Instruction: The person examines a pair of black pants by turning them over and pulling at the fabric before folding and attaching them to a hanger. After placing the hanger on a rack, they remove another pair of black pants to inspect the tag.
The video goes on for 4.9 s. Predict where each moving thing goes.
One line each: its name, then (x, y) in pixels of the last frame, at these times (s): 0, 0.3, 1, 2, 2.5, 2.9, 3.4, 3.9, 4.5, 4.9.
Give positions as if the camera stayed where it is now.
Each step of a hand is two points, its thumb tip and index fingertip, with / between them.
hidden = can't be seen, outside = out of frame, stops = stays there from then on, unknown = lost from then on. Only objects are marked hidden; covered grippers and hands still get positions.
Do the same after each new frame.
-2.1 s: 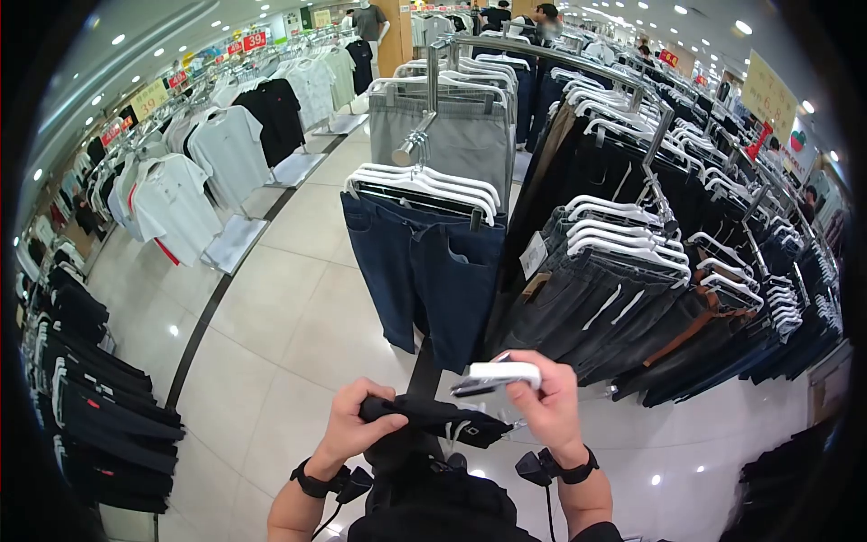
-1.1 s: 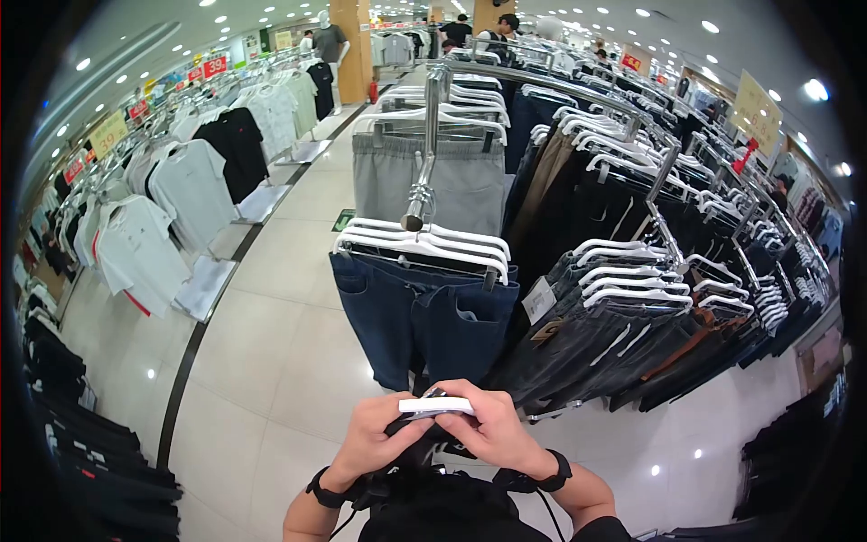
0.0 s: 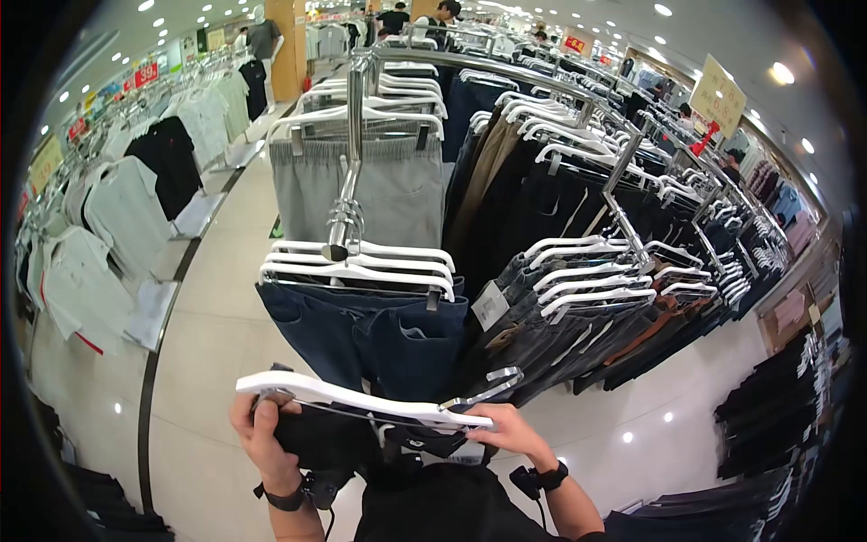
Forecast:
black drawstring pants: (368, 436) (387, 420) (373, 413) (395, 426) (380, 437) (352, 447) (335, 459) (338, 465) (340, 450) (338, 438)
white clip hanger: (390, 406) (411, 387) (399, 390) (429, 406) (487, 361) (416, 365) (361, 299) (340, 295) (346, 295) (350, 289)
left hand: (261, 405)/(250, 378) (265, 380)/(257, 358) (255, 334)/(271, 340) (287, 348)/(302, 349) (301, 377)/(302, 368) (276, 398)/(273, 393) (268, 416)/(263, 407) (271, 411)/(269, 406) (273, 393)/(270, 391) (267, 376)/(268, 376)
right hand: (466, 438)/(462, 419) (492, 417)/(484, 402) (475, 445)/(491, 443) (488, 448)/(504, 455) (514, 430)/(522, 443) (488, 405)/(510, 411) (435, 329)/(462, 334) (405, 316)/(435, 317) (414, 320)/(437, 302) (429, 393)/(441, 358)

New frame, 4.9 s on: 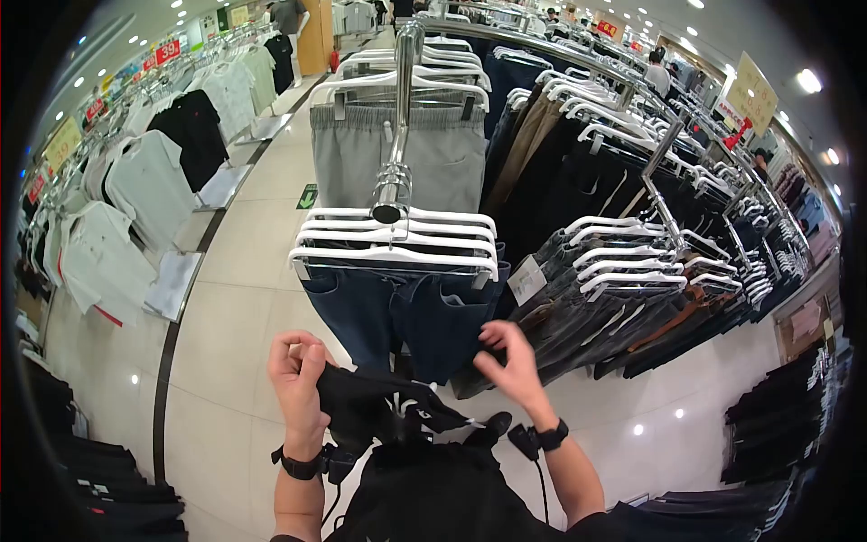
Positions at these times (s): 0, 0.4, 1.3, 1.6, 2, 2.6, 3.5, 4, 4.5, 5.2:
black drawstring pants: (383, 406) (392, 396) (438, 360) (438, 361) (431, 362) (445, 367) (455, 346) (441, 351) (459, 350) (504, 322)
left hand: (312, 340)/(310, 341) (307, 320)/(312, 326) (320, 319)/(315, 322) (315, 315)/(309, 321) (320, 310)/(314, 318) (393, 341)/(385, 343) (450, 365)/(437, 357) (444, 375)/(434, 364) (474, 402)/(451, 362) (468, 386)/(473, 357)
right hand: (472, 363)/(485, 328) (463, 397)/(467, 384) (549, 343)/(560, 329) (557, 339)/(569, 325) (550, 338)/(562, 327) (501, 359)/(511, 352) (464, 367)/(474, 356) (455, 375)/(462, 361) (476, 381)/(467, 361) (475, 388)/(473, 350)

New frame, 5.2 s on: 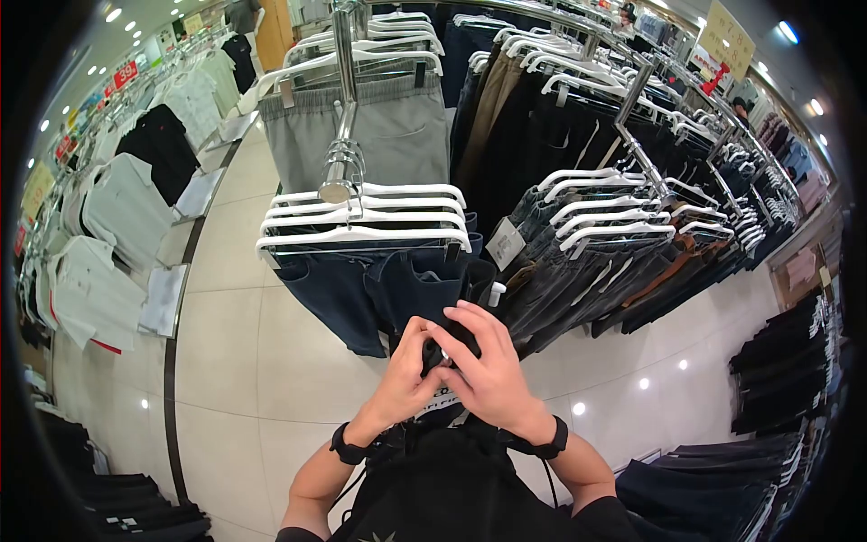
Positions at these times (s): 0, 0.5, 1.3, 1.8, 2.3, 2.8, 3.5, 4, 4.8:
black drawstring pants: (471, 291) (461, 288) (418, 357) (410, 353) (445, 350) (436, 359) (465, 337) (493, 295) (513, 321)
left hand: (443, 363)/(443, 332) (432, 361)/(428, 320) (428, 367)/(414, 338) (439, 370)/(419, 335) (425, 365)/(424, 346) (424, 368)/(424, 354) (436, 374)/(411, 328) (461, 361)/(439, 312) (460, 407)/(457, 382)
right hand: (447, 365)/(437, 326) (423, 377)/(414, 319) (409, 364)/(425, 337) (409, 354)/(433, 337) (458, 354)/(461, 313) (436, 375)/(442, 344) (494, 295)/(520, 253) (591, 209)/(618, 144) (611, 246)/(647, 150)

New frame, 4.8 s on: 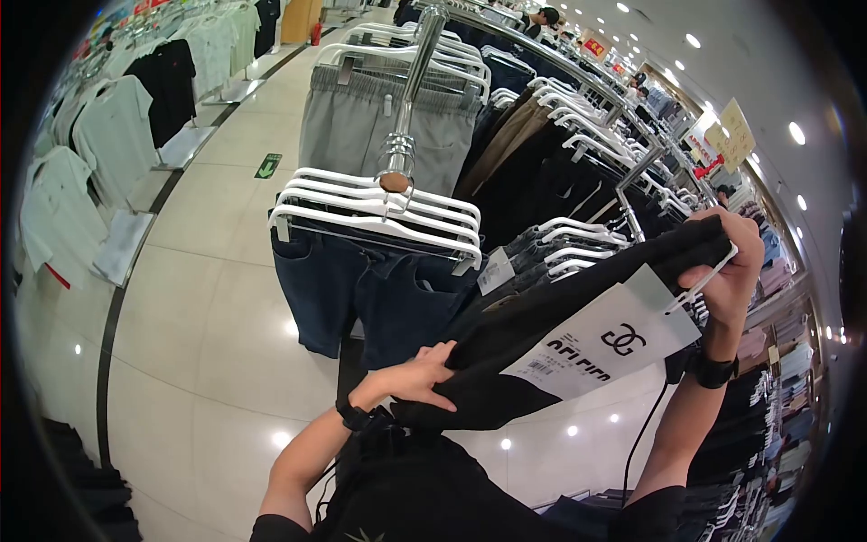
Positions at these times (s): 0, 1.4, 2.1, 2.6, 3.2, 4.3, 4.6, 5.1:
black drawstring pants: (542, 332) (644, 367) (672, 404) (665, 409) (661, 407) (627, 308) (634, 290) (648, 294)
left hand: (451, 411)/(448, 388) (488, 416)/(488, 403) (531, 440)/(524, 433) (507, 446)/(500, 440) (482, 444)/(481, 432) (433, 404)/(425, 400) (421, 390)/(408, 392) (407, 388)/(404, 375)
right hand: (658, 279)/(686, 227) (745, 350)/(756, 315) (748, 393)/(775, 355) (749, 401)/(775, 365) (763, 405)/(781, 358) (779, 274)/(779, 242) (808, 223)/(798, 210) (816, 217)/(808, 214)

